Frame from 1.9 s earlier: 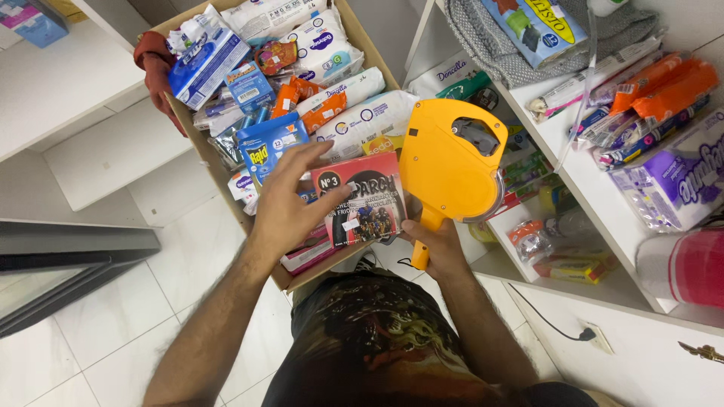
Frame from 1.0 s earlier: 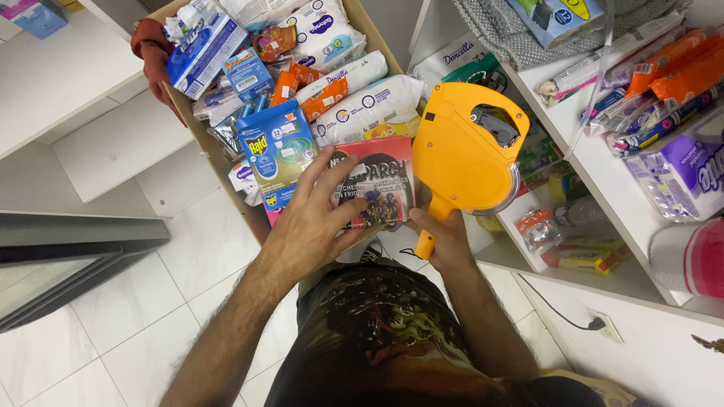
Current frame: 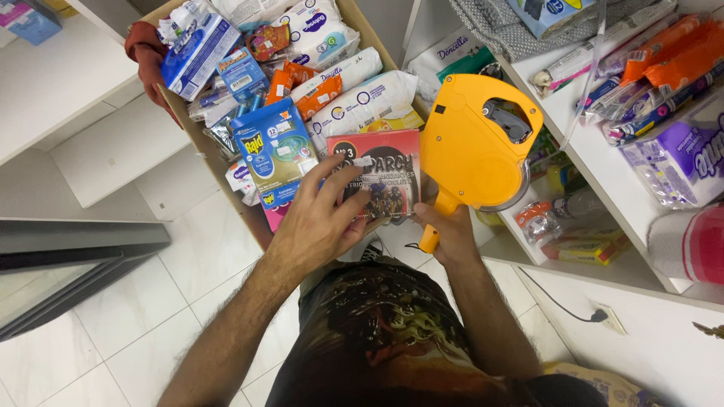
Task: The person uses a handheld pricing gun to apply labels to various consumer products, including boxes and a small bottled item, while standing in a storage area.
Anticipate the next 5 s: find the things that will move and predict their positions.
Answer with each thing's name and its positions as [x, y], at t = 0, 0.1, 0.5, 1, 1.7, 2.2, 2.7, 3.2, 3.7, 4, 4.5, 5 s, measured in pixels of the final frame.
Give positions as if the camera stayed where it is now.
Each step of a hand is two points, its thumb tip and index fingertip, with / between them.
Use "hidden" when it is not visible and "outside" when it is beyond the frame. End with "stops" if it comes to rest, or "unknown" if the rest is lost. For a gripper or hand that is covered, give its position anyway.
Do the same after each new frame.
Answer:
yellow pricing gun: [477, 145] [474, 146] [473, 148] [467, 147] [474, 143] [497, 143] [495, 145] [484, 149] [468, 172] [474, 198] [473, 244] [483, 252]
red and black tire patch box: [373, 176] [371, 178] [372, 180] [366, 182] [369, 180] [392, 176] [388, 185] [377, 195] [353, 213] [350, 228] [349, 248] [354, 241]
small white price sticker: hidden hidden hidden hidden [364, 198] [315, 198] [284, 187] [289, 199] hidden hidden hidden hidden
left hand: [363, 211]/[368, 193] [362, 211]/[367, 194] [366, 209]/[363, 199] [369, 201]/[368, 196] [368, 217]/[368, 209] [312, 205]/[314, 199] [276, 196]/[284, 186] [277, 206]/[288, 200] [284, 219]/[282, 203] [267, 212]/[275, 196] [288, 214]/[282, 225] [346, 262]/[354, 240]
right hand: [413, 205]/[429, 184] [411, 208]/[426, 189] [410, 207]/[424, 188] [411, 208]/[425, 184] [413, 206]/[430, 189] [440, 210]/[453, 190] [438, 215]/[450, 194] [428, 216]/[441, 194] [408, 234]/[424, 215] [401, 252]/[419, 229] [396, 277]/[418, 255] [406, 270]/[422, 253]

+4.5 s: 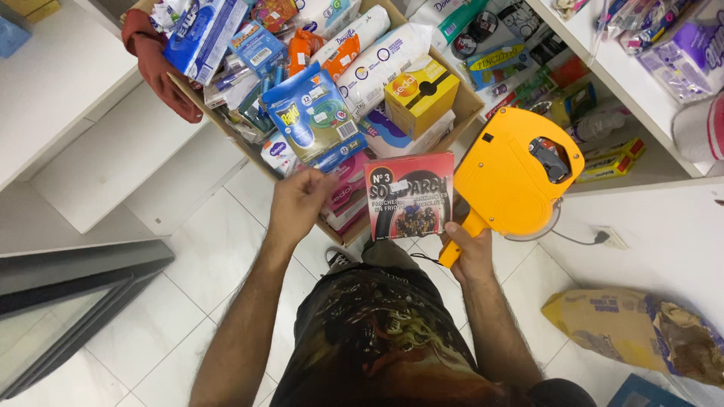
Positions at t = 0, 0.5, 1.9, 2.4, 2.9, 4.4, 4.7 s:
yellow pricing gun: [515, 175] [527, 180] [512, 113] [523, 112] [528, 104] [520, 105] [522, 103]
red and black tire patch box: [409, 197] [438, 168] outside stops
yellow Sedal box: [421, 96] [421, 96] [433, 85] [445, 99] [438, 80] [444, 93] [447, 93]
left hand: [337, 179]/[333, 192] [409, 210]/[408, 191] [430, 79]/[387, 98] [439, 116]/[389, 97] [433, 119]/[371, 76] [426, 114]/[382, 81] [430, 117]/[384, 81]
right hand: [447, 221]/[461, 199] [456, 212]/[466, 195] [489, 152]/[480, 147] [499, 152]/[487, 149] [503, 144]/[488, 144] [501, 151]/[485, 140] [497, 153]/[491, 124]

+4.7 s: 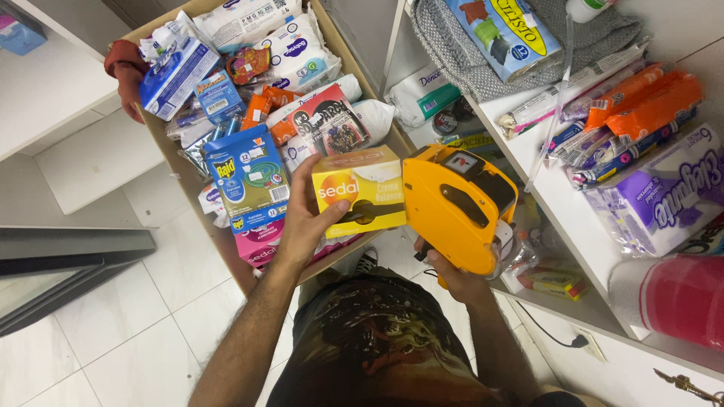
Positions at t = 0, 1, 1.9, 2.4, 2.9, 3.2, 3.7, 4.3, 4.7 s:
yellow pricing gun: [457, 209] [457, 209] [456, 216] [439, 197] [445, 190] [448, 194] [435, 216] [445, 210] [489, 192]
yellow Sedal box: [360, 192] [355, 175] [328, 159] [334, 164] [347, 170] [351, 176] [329, 173] [311, 162] [306, 162]
left hand: [350, 207]/[321, 158] [351, 214]/[333, 183] [326, 199]/[294, 170] [337, 204]/[294, 159] [343, 210]/[311, 172] [345, 210]/[325, 182] [325, 208]/[305, 187] [309, 204]/[272, 175] [305, 202]/[261, 167]
right hand: [422, 254]/[424, 223] [413, 242]/[429, 233] [433, 259]/[438, 239] [406, 238]/[414, 220] [417, 236]/[425, 224] [426, 240]/[436, 230] [446, 263]/[447, 240] [440, 258]/[427, 245] [438, 250]/[429, 233]

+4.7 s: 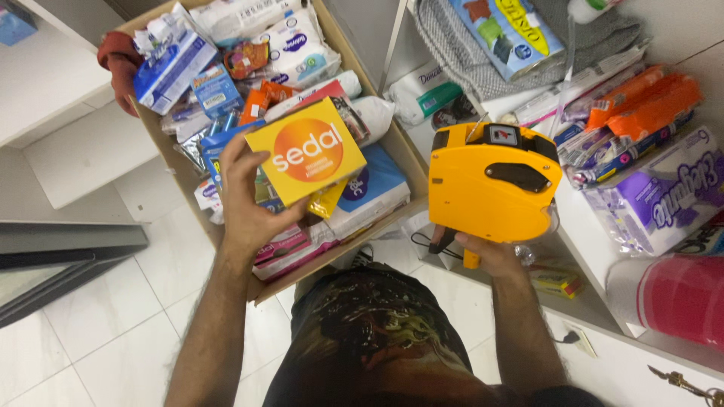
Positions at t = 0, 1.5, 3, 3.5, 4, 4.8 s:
yellow pricing gun: [492, 184] [451, 204] [443, 217] [440, 207] [436, 204] [478, 157]
yellow Sedal box: [305, 153] [322, 108] stops
small white price label: hidden hidden hidden hidden [335, 191] [383, 205]
left hand: [307, 193]/[263, 157] [351, 195]/[342, 185] [350, 178]/[334, 170] [338, 193]/[336, 185] [329, 193]/[326, 177] [375, 207]/[377, 198]
right hand: [440, 243]/[431, 226] [428, 249]/[427, 215] [424, 263]/[421, 232] [421, 251]/[417, 217] [418, 251]/[413, 219] [391, 205]/[387, 191]

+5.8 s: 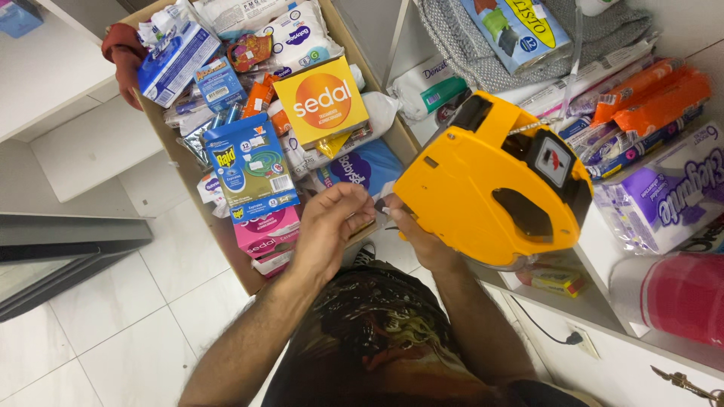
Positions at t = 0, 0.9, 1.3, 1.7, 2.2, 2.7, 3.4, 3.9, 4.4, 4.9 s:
yellow pricing gun: [492, 183] [472, 153] [449, 146] [443, 142] [442, 132] [451, 148] [447, 146] [450, 139] [478, 168] [500, 181]
small white price label: [381, 207] [371, 190] [376, 192] hidden hidden hidden [306, 131] [367, 180] hidden hidden
left hand: [362, 195]/[368, 195] [359, 190]/[364, 173] [367, 195]/[369, 181] [376, 186]/[375, 176] [347, 170]/[344, 156] [303, 123]/[298, 116] [302, 133]/[301, 124] [360, 182]/[353, 170] [352, 208]/[354, 198] [355, 214]/[358, 212]
right hand: [396, 206]/[390, 203] [388, 201]/[383, 183] [383, 194]/[381, 178] [381, 187]/[386, 163] [380, 182]/[384, 163] [396, 194]/[391, 183] [390, 196]/[386, 185] [383, 197]/[385, 179] [406, 209]/[405, 197] [419, 225]/[425, 200]

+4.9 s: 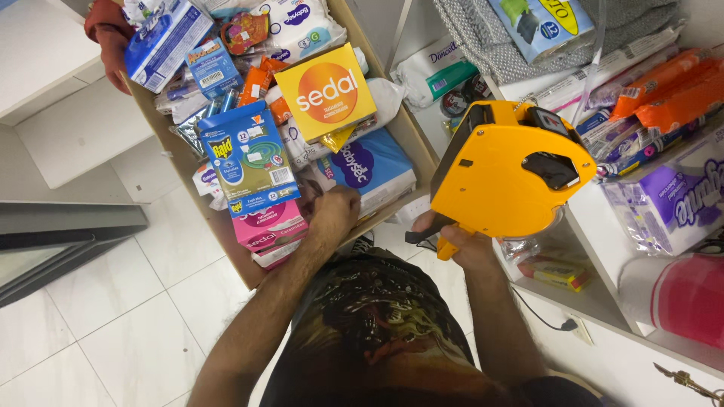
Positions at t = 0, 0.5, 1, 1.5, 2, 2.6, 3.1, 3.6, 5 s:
yellow pricing gun: [509, 172] [471, 178] [456, 195] [455, 197] [451, 205] [460, 199] [468, 197] [464, 198] [461, 204]
small white price label: hidden hidden hidden hidden hidden [396, 209] [351, 159] [318, 113] hidden
left hand: [355, 202]/[358, 200] [365, 184]/[375, 175] [408, 177]/[422, 175] [411, 175]/[413, 177] [407, 187]/[402, 193] [388, 220]/[393, 221] [351, 169]/[344, 164] [318, 112]/[311, 104] [331, 119]/[336, 113]
right hand: [423, 217]/[430, 191] [443, 250]/[424, 249] [432, 263]/[412, 260] [433, 263]/[412, 254] [435, 267]/[412, 262] [442, 268]/[422, 270] [444, 260]/[426, 252] [441, 260]/[421, 247] [439, 264]/[420, 253]

